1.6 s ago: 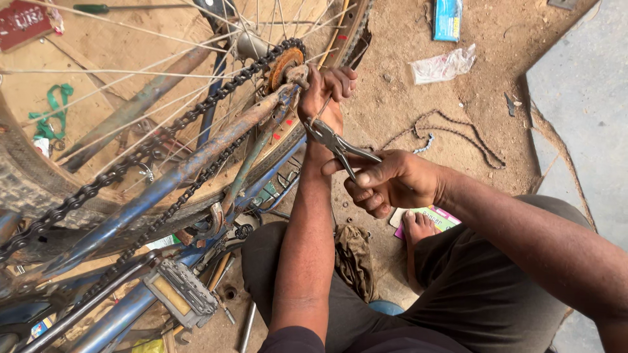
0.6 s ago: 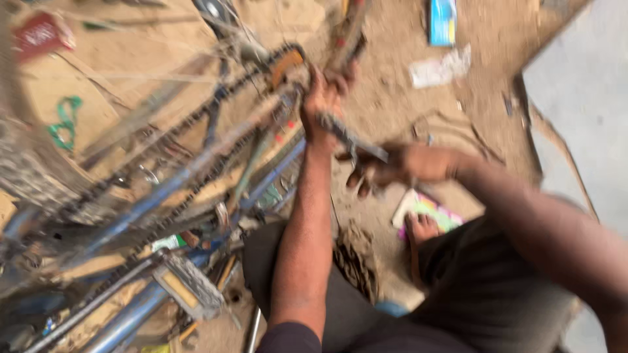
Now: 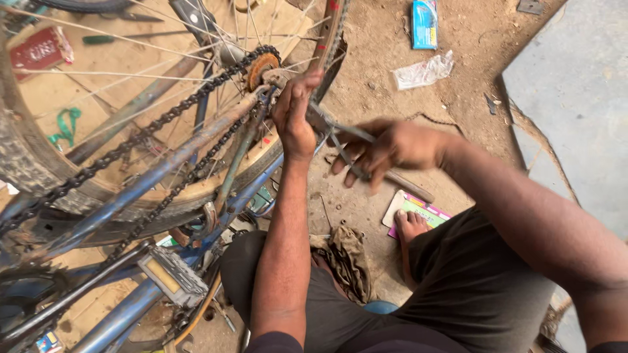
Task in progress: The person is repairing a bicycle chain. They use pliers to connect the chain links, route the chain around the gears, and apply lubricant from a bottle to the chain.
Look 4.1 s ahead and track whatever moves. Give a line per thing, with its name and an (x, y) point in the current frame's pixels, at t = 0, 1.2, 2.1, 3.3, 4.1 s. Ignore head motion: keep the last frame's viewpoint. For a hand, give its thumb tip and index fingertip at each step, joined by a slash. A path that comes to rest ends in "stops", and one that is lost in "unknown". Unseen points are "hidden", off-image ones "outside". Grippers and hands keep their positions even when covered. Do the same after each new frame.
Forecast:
metal pliers: (339, 135) (379, 137) (405, 154) stops
left hand: (297, 87)/(317, 81) (295, 94)/(310, 78) (288, 89)/(318, 77) (308, 85)/(332, 79) (302, 90)/(298, 80)
right hand: (366, 161)/(332, 143) (410, 138)/(409, 143) (316, 76)/(321, 74) (330, 87)/(324, 75) (301, 81)/(301, 70)

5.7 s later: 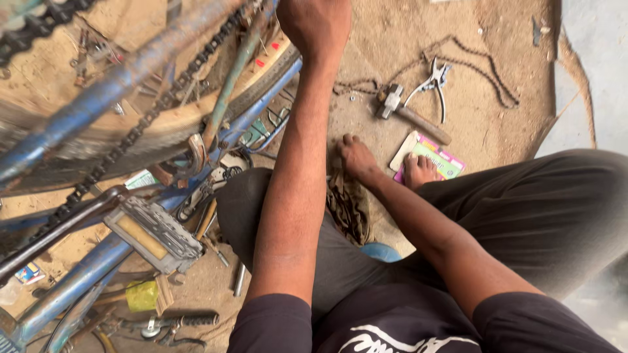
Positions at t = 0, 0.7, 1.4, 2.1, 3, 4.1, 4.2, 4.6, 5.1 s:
right hand: (346, 152)/(338, 143) (361, 81)/(362, 85) outside outside outside outside outside outside outside

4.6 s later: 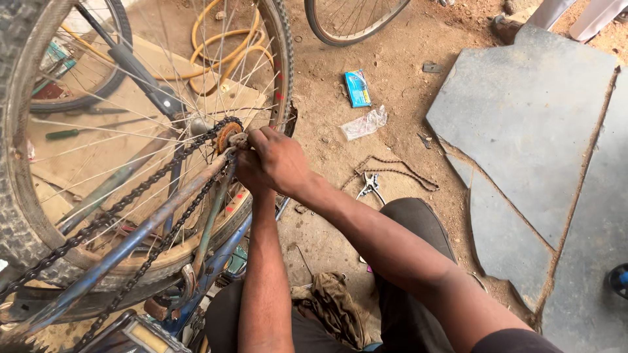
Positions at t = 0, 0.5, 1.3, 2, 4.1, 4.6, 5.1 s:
silver ring wrench: hidden hidden hidden hidden (301, 287) (302, 290) (312, 226)
left hand: (262, 143)/(260, 154) (256, 141)/(253, 150) (263, 137)/(255, 146) (266, 139)/(257, 148) (239, 212)/(215, 206) (168, 205)/(143, 183) (148, 203)/(136, 212)
right hand: (244, 152)/(252, 143) (238, 139)/(252, 149) (251, 145)/(262, 147) (249, 140)/(267, 148) (306, 283)/(308, 280) (303, 290)/(303, 285) (298, 212)/(298, 218)

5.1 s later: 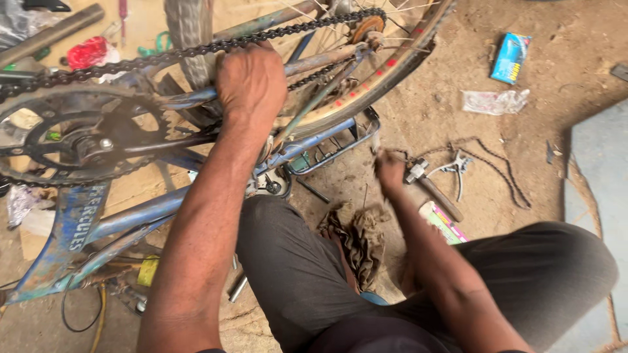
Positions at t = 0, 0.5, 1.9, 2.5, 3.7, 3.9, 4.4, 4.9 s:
silver ring wrench: (383, 169) (439, 60) outside outside (339, 60) (432, 20) (353, 102) (336, 95)
left hand: (266, 61)/(254, 64) (275, 80)/(270, 83) (281, 78)/(276, 91) (280, 68)/(272, 79) (279, 72)/(276, 91) (280, 71)/(277, 85) (280, 70)/(274, 86) (279, 73)/(272, 79)
right hand: (377, 149)/(374, 155) (407, 64)/(413, 59) outside outside/(393, 5) (364, 99)/(345, 78) (417, 53)/(405, 32) (440, 41)/(435, 34) (367, 81)/(344, 100)

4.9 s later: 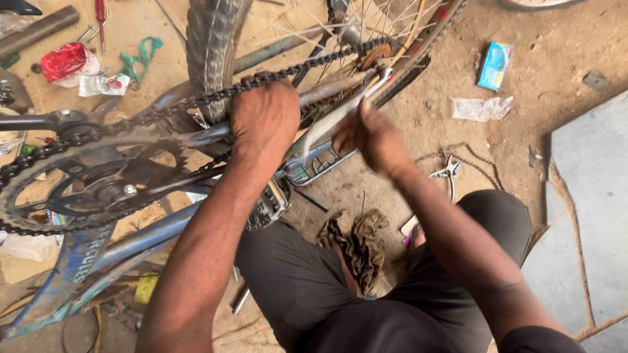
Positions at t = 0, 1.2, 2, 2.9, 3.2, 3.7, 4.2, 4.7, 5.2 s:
silver ring wrench: (339, 116) (401, 45) (347, 91) (450, 46) (434, 73) (408, 82) (430, 71) (444, 61) (445, 67)
bicycle pedal and crank: (267, 205) (267, 205) (267, 205) (267, 205) (267, 205) (267, 205) (268, 198) (269, 190) (259, 181)
left hand: (283, 95)/(276, 101) (282, 96)/(277, 105) (284, 94)/(276, 103) (283, 97)/(272, 98) (283, 99)/(279, 110) (279, 103)/(271, 121) (308, 148)/(306, 131) (297, 187)/(277, 207) (323, 184)/(304, 198)
right hand: (369, 103)/(346, 120) (396, 103)/(388, 105) (360, 102)/(354, 85) outside/(524, 1) (443, 57)/(437, 66) (388, 86)/(401, 89) (394, 83)/(399, 71) (402, 73)/(408, 61) (408, 77)/(419, 68)

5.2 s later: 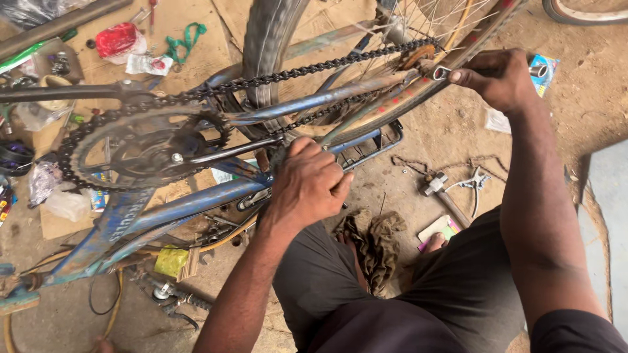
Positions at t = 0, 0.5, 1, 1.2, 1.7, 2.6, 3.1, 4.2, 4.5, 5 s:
silver ring wrench: (491, 72) (457, 81) (452, 80) (451, 80) (451, 80) (452, 80) (455, 71) (453, 78) (454, 78) (489, 58)
bicycle pedal and crank: (294, 162) (239, 198) (309, 129) (309, 120) (307, 117) (304, 113) (257, 181) (300, 149) (280, 115) (302, 102)
black bicycle chain: (260, 80) (263, 77) (263, 77) (267, 77) (272, 76) (267, 70) (287, 58) (262, 62) (314, 71) (268, 81)
bicycle wheel with knobby tire: (397, 35) (396, 33) (398, 33) (400, 33) (402, 47) (402, 34) (390, 35) (397, 34) (409, 50) (421, 44)
left hand: (352, 175)/(331, 187) (294, 214)/(277, 222) (357, 135)/(331, 161) (360, 128)/(332, 156) (120, 74)/(121, 123) (335, 143)/(344, 116) (307, 197)/(295, 180) (320, 148)/(325, 136) (300, 87)/(300, 70) (363, 180)/(354, 183)
right hand: (450, 78)/(462, 70) (434, 81)/(440, 76) (428, 77)/(436, 79) (427, 79)/(438, 85) (428, 76)/(436, 85) (429, 78)/(438, 83) (439, 69)/(445, 80) (425, 73)/(440, 83) (427, 75)/(430, 78) (436, 78)/(449, 70)

